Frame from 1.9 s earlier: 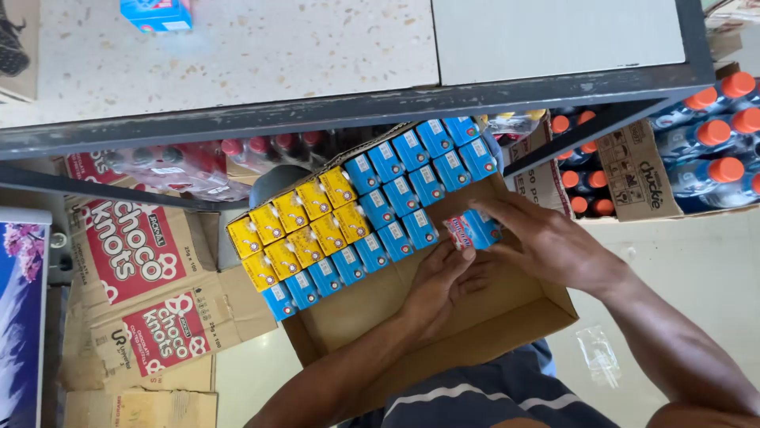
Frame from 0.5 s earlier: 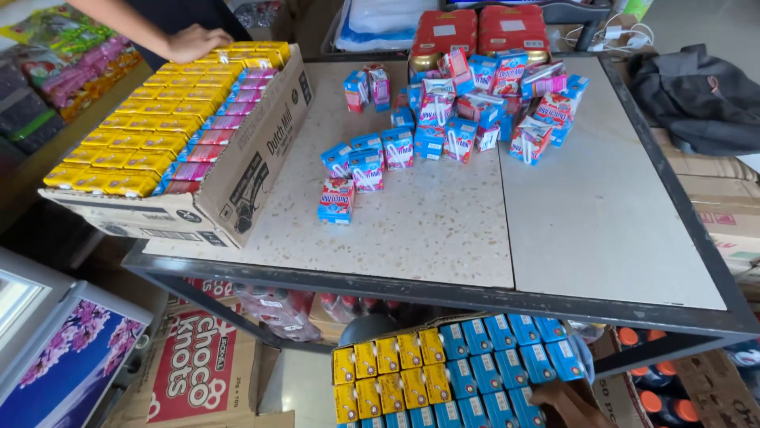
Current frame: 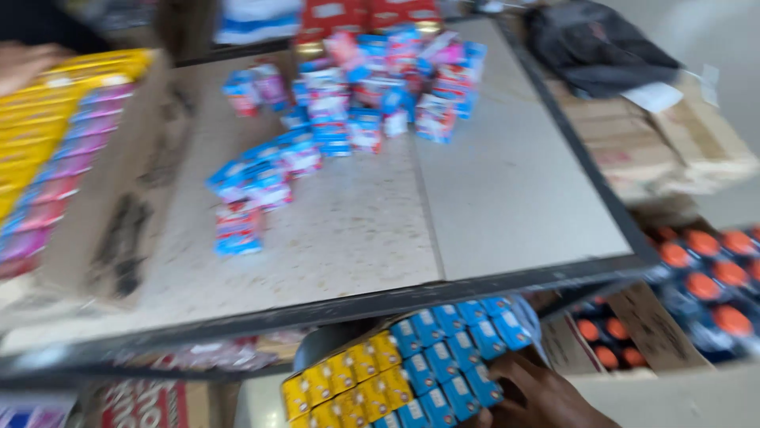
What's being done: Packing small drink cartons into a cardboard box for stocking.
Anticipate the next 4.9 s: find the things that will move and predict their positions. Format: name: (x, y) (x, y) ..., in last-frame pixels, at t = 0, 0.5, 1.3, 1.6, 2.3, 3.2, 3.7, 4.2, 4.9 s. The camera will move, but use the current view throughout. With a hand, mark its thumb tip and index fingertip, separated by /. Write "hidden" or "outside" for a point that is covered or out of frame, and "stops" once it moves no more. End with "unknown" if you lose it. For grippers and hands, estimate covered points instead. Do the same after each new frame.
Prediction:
blue and pink drink carton: (483, 384) (492, 400) (490, 402) (490, 402) (485, 395) (457, 411) stops
blue and red drink carton: (239, 227) (239, 227) (239, 227) (239, 227) (239, 227) (239, 227) (239, 227) (244, 254) (329, 356)
right hand: (496, 403)/(493, 372) (509, 423)/(499, 390) (508, 427)/(496, 390) (507, 426)/(496, 390) (505, 421)/(490, 396) outside/(455, 408) (303, 318)/(282, 283) (261, 277)/(224, 235) (357, 398)/(294, 350)

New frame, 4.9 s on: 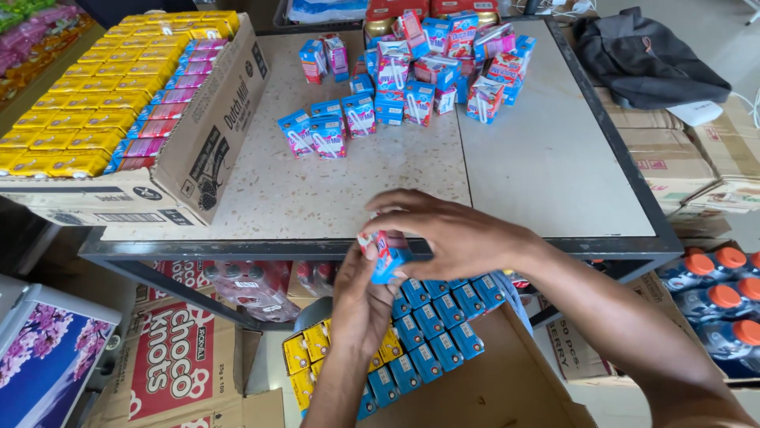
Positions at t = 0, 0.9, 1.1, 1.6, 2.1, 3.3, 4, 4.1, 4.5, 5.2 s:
blue and red drink carton: (385, 256) (543, 371) (520, 356) (490, 333) (496, 334) (513, 323) stops
blue and red drink carton: (484, 101) (484, 101) (484, 101) (484, 101) (484, 101) (482, 100) (501, 145) (503, 157) (570, 264) (568, 380)
left hand: (367, 247)/(376, 228) (525, 372)/(549, 369) (506, 361)/(526, 359) (492, 364)/(508, 364) (498, 375)/(501, 367) (476, 136)/(453, 121) (488, 141)/(483, 141) (495, 154)/(491, 150) (559, 303)/(542, 269) (553, 412)/(531, 380)
right hand: (406, 285)/(364, 238) (570, 411)/(555, 350) (541, 383)/(529, 331) (507, 353)/(500, 321) (510, 358)/(504, 326) (487, 119)/(499, 76) (519, 159)/(530, 113) (522, 200)/(535, 142) (586, 307)/(593, 260) (578, 415)/(587, 351)

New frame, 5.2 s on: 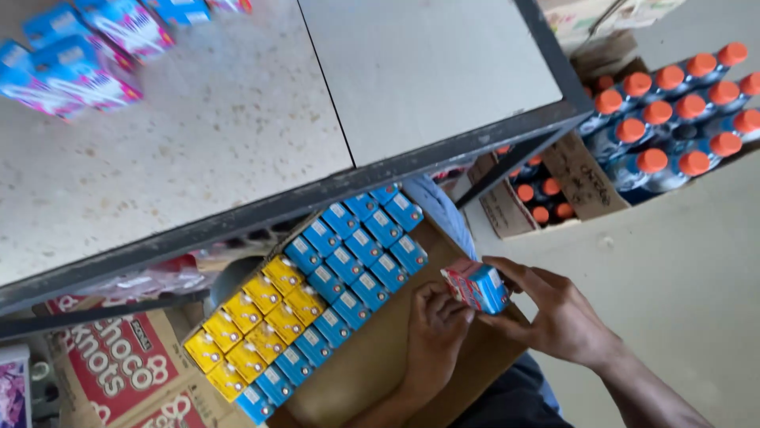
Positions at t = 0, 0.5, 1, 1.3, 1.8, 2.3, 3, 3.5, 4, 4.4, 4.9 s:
blue and red drink carton: (477, 287) (450, 257) (440, 249) (437, 251) (430, 245) stops
blue and red drink carton: outside outside outside outside outside outside outside (186, 119) (324, 383) (306, 408) outside
left hand: (471, 311)/(448, 286) (455, 285)/(457, 271) (443, 275)/(461, 267) (448, 267)/(458, 254) (473, 287)/(488, 296) outside outside (245, 98)/(297, 60) (332, 353)/(341, 320) (318, 396)/(336, 374) outside/(287, 417)
right hand: (487, 320)/(492, 255) (454, 285)/(449, 228) (442, 279)/(439, 228) (449, 276)/(447, 259) (445, 246)/(435, 225) outside (297, 21)/outside (305, 110)/(284, 29) (361, 398)/(317, 344) (347, 413)/(310, 373) outside/(253, 410)

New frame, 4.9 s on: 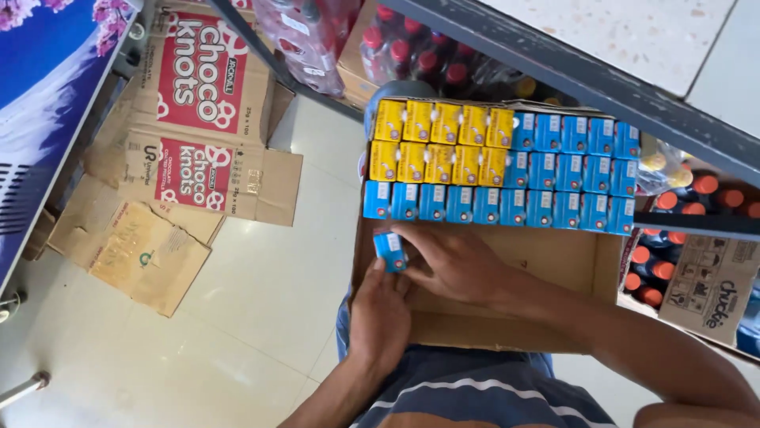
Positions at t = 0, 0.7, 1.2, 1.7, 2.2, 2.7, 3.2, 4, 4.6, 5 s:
blue and red drink carton: (389, 251) (372, 227) (366, 234) stops
blue and red drink carton: outside outside outside outside outside outside (559, 112) (391, 253) (388, 239) (398, 236)
left hand: (381, 265)/(396, 254) (365, 250)/(379, 236) (424, 262)/(450, 256) outside outside outside (555, 155)/(549, 88) (387, 298)/(385, 268) (383, 275)/(393, 249) (381, 280)/(398, 263)
right hand: (401, 272)/(391, 226) (382, 250)/(388, 234) (564, 174)/(575, 141) outside outside outside (608, 112)/(628, 57) (393, 276)/(396, 251) (393, 262)/(394, 246) (424, 257)/(426, 238)

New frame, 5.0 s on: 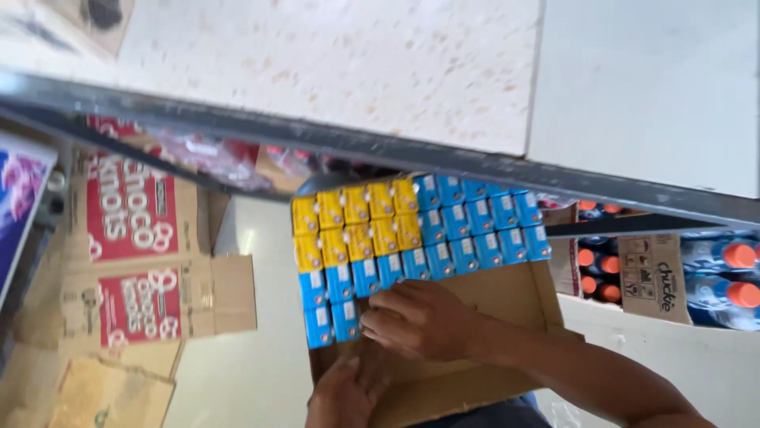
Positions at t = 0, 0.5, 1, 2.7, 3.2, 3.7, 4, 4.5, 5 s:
blue and purple drink carton: outside outside outside (601, 89) (478, 275) (403, 314) (398, 310) (385, 302) (388, 301)
left hand: (350, 360)/(363, 336) (512, 223)/(529, 200) outside (567, 225)/(574, 207) unknown
right hand: (371, 336)/(366, 319) (565, 98)/(578, 77) outside (580, 115)/(623, 42) (490, 313)/(480, 252) (431, 322)/(417, 275) (412, 338)/(396, 292) (395, 322)/(384, 284) (414, 322)/(407, 290)

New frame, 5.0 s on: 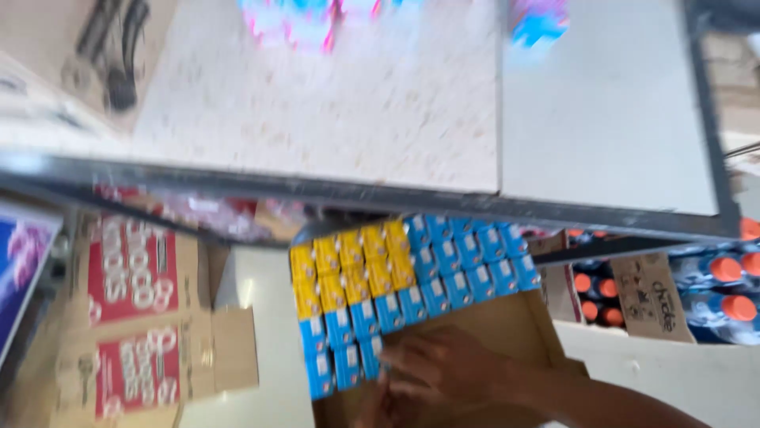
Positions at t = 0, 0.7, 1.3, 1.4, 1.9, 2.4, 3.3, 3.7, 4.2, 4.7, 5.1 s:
blue and purple drink carton: (539, 20) (539, 20) (561, 17) (562, 17) (558, 70) (442, 320) (389, 345) (393, 347) (391, 356) (391, 356) hidden
left hand: (378, 366)/(388, 353) (526, 60)/(528, 51) (532, 7)/(520, 14) (527, 15)/(536, 30) (520, 79)/(528, 74) (455, 347)/(432, 288) (384, 365)/(389, 356) (389, 367)/(389, 362) (424, 379)/(433, 375) (458, 54)/(455, 37) (441, 4)/outside
right hand: (397, 378)/(388, 347) (563, 61)/(590, 12) (547, 47)/outside (544, 46)/outside (539, 101)/(585, 33) (458, 343)/(457, 288) (409, 368)/(411, 349) (409, 367)/(410, 344) (419, 372)/(423, 339) (484, 62)/(505, 14) outside

